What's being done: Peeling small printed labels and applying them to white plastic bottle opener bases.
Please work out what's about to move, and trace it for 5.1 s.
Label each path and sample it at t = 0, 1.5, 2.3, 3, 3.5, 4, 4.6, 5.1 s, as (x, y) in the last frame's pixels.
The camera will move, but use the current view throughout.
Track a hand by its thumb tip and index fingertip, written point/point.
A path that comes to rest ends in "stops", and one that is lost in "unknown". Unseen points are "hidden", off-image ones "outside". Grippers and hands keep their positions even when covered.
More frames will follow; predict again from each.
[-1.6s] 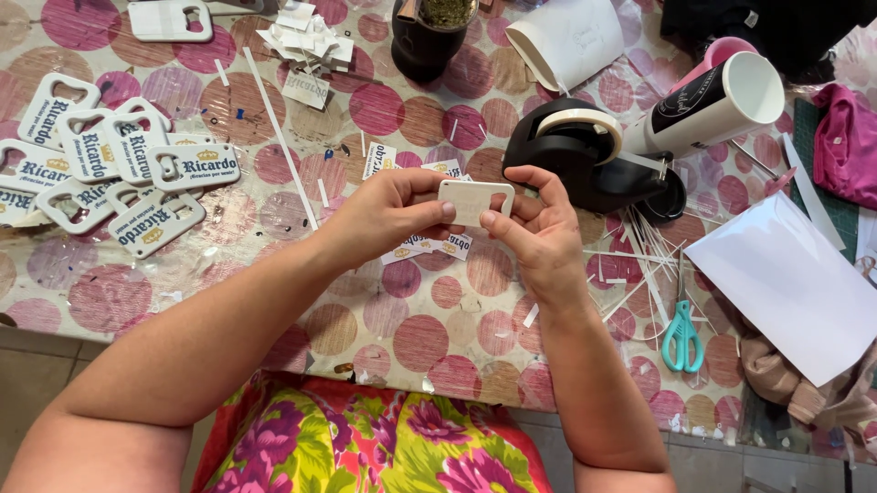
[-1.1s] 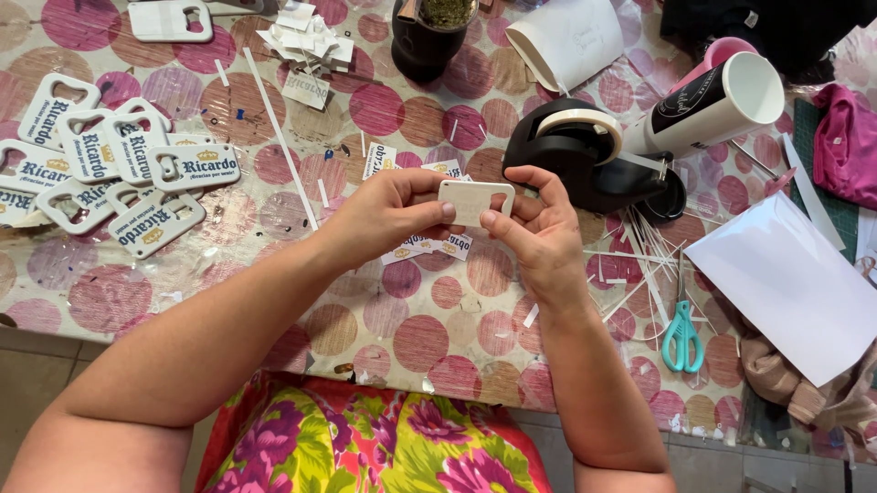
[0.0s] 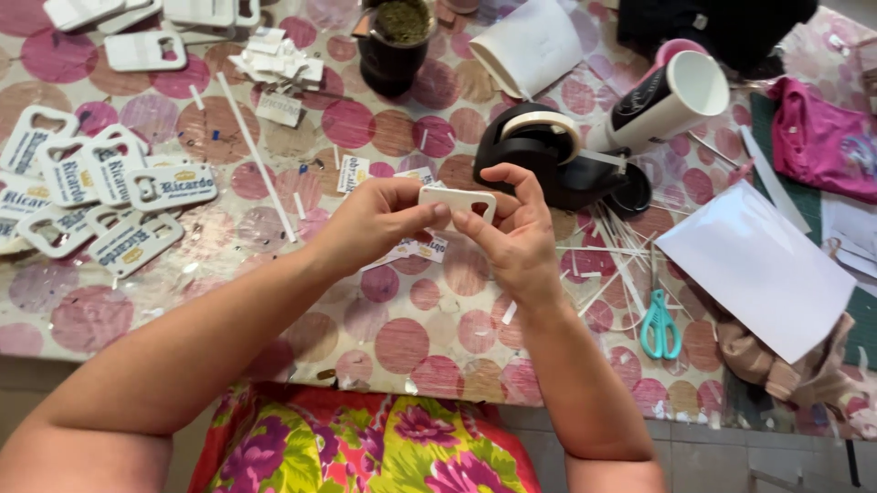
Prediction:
white plastic bottle opener: (456, 207) (591, 193) (490, 187) (482, 204) (477, 213) (468, 226) (142, 56) (142, 51)
short strip of tape: hidden (672, 166) (492, 191) (480, 196) (475, 203) hidden hidden hidden
left hand: (445, 212)/(452, 208) (580, 192)/(577, 187) (483, 203)/(486, 199) (478, 209)/(473, 221) (473, 215)/(468, 228) (455, 229)/(446, 232) (130, 48)/(114, 66) (192, 205)/(197, 163)
right hand: (453, 219)/(482, 174) (670, 188)/(669, 172) (493, 197)/(491, 202) (483, 231)/(486, 228) (479, 227)/(482, 194) (464, 242)/(466, 211) (467, 239)/(471, 204) (470, 226)/(473, 199)

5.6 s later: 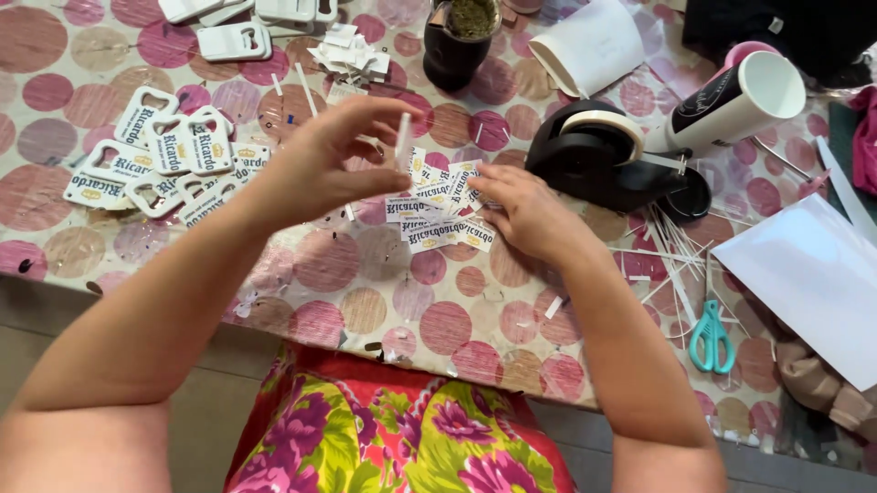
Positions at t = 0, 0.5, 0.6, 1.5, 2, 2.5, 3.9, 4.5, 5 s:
white plastic bottle opener: (403, 142) (491, 134) (486, 147) (497, 184) stops
small printed paper label: (463, 183) (478, 194) (477, 195) (500, 189) (493, 189) stops
left hand: (404, 187)/(418, 127) (475, 152)/(480, 105) (469, 161)/(477, 115) (483, 201)/(493, 156) (486, 205)/(496, 170) (483, 194)/(496, 154) (482, 194)/(494, 157) (453, 174)/(486, 166) (478, 191)/(488, 171)
right hand: (485, 215)/(469, 182) (487, 216)/(482, 195) (487, 217)/(484, 200) (512, 195)/(521, 177) (502, 191)/(509, 178) (501, 201)/(531, 161) (502, 202)/(525, 170) stops

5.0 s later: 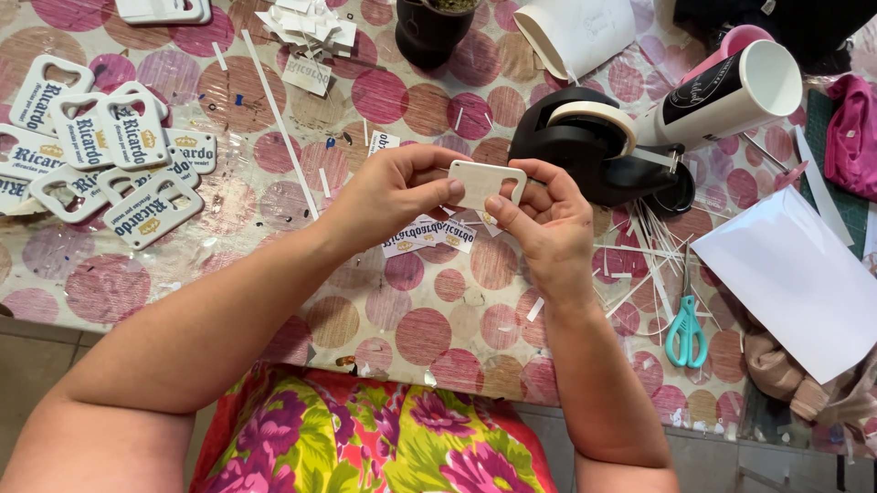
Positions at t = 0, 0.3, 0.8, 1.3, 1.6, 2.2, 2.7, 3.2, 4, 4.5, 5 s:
white plastic bottle opener: (486, 186) (486, 187) (485, 188) (484, 187) (484, 189) (485, 191) (569, 189) hidden hidden hidden (604, 185)
short strip of tape: hidden hidden hidden hidden hidden hidden (655, 154) (691, 165) (671, 158) (667, 156) (723, 179)
left hand: (461, 188)/(473, 164) (461, 187)/(473, 165) (453, 161)/(471, 166) (460, 184)/(468, 169) (459, 187)/(467, 171) (470, 192)/(476, 185) (575, 184)/(575, 178) (613, 176)/(602, 173) (643, 176)/(612, 176) (626, 177)/(606, 174) (624, 176)/(626, 173)
right hand: (488, 199)/(513, 162) (489, 200)/(514, 163) (490, 200)/(513, 162) (503, 188)/(511, 162) (492, 195)/(509, 161) (489, 197)/(507, 164) (674, 134)/(677, 138) (721, 174)/(716, 177) (683, 157)/(698, 163) (693, 155)/(699, 164) (726, 191)/(731, 189)

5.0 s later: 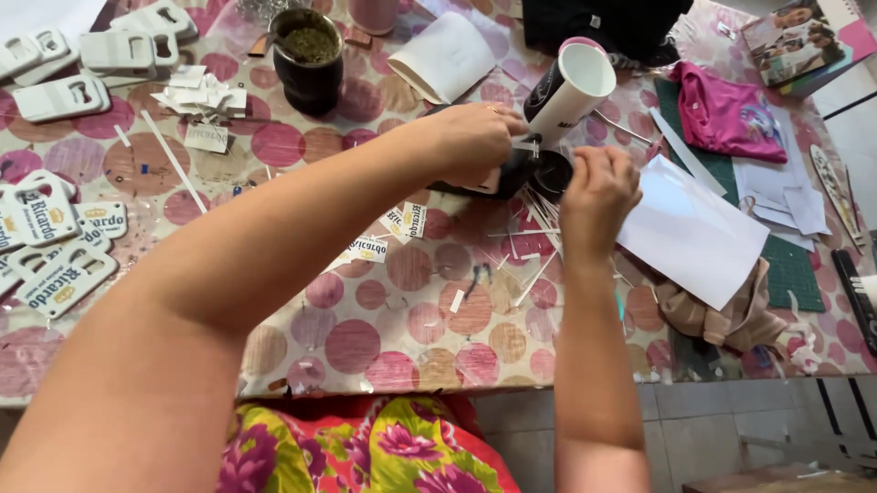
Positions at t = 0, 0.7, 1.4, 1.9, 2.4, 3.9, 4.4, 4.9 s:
white plastic bottle opener: (480, 179) (395, 167) (401, 170) (392, 165) (398, 192) (398, 175) (397, 175) (407, 180)
small printed paper label: hidden (389, 171) (395, 173) (386, 167) (390, 193) (391, 178) (390, 179) (400, 185)
short strip of tape: (567, 153) (403, 175) (405, 180) (422, 160) (421, 147) (400, 185) (398, 181) (406, 184)
left hand: (492, 168)/(494, 166) (388, 180)/(388, 177) (390, 184)/(393, 176) (384, 179)/(386, 175) (389, 195)/(391, 198) (381, 184)/(384, 175) (380, 186)/(382, 177) (386, 190)/(390, 183)
right hand: (572, 162)/(576, 159) (408, 183)/(427, 174) (408, 184)/(427, 182) (433, 174)/(452, 172) (406, 195)/(439, 167) (408, 191)/(426, 189) stops

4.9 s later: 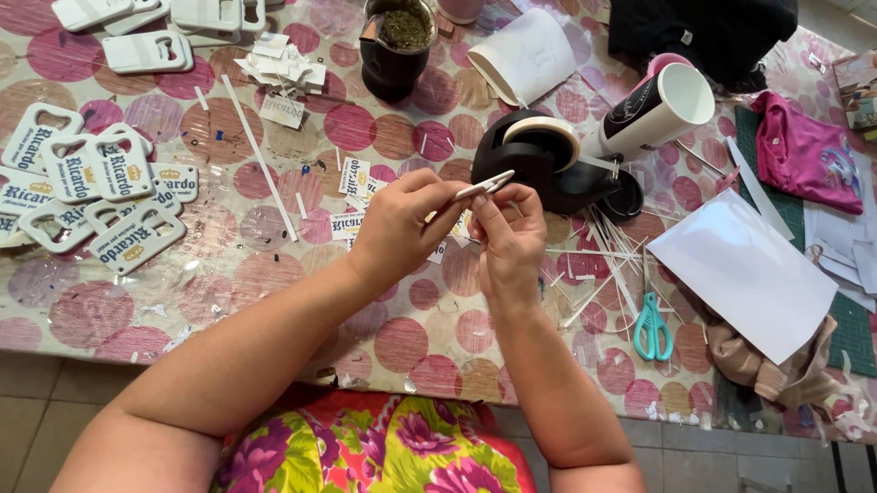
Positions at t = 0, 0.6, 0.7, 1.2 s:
white plastic bottle opener: (482, 186) (467, 170) (463, 172) (471, 189)
small printed paper label: (474, 190) (458, 173) (455, 175) (462, 190)
short strip of tape: (481, 190) (466, 174) (465, 178) (463, 180)
left hand: (464, 196)/(470, 189) (454, 180)/(457, 175) (451, 176)/(454, 177) (455, 193)/(448, 201)
right hand: (480, 196)/(497, 196) (480, 200)/(500, 206) (477, 203)/(490, 201) (471, 208)/(465, 198)

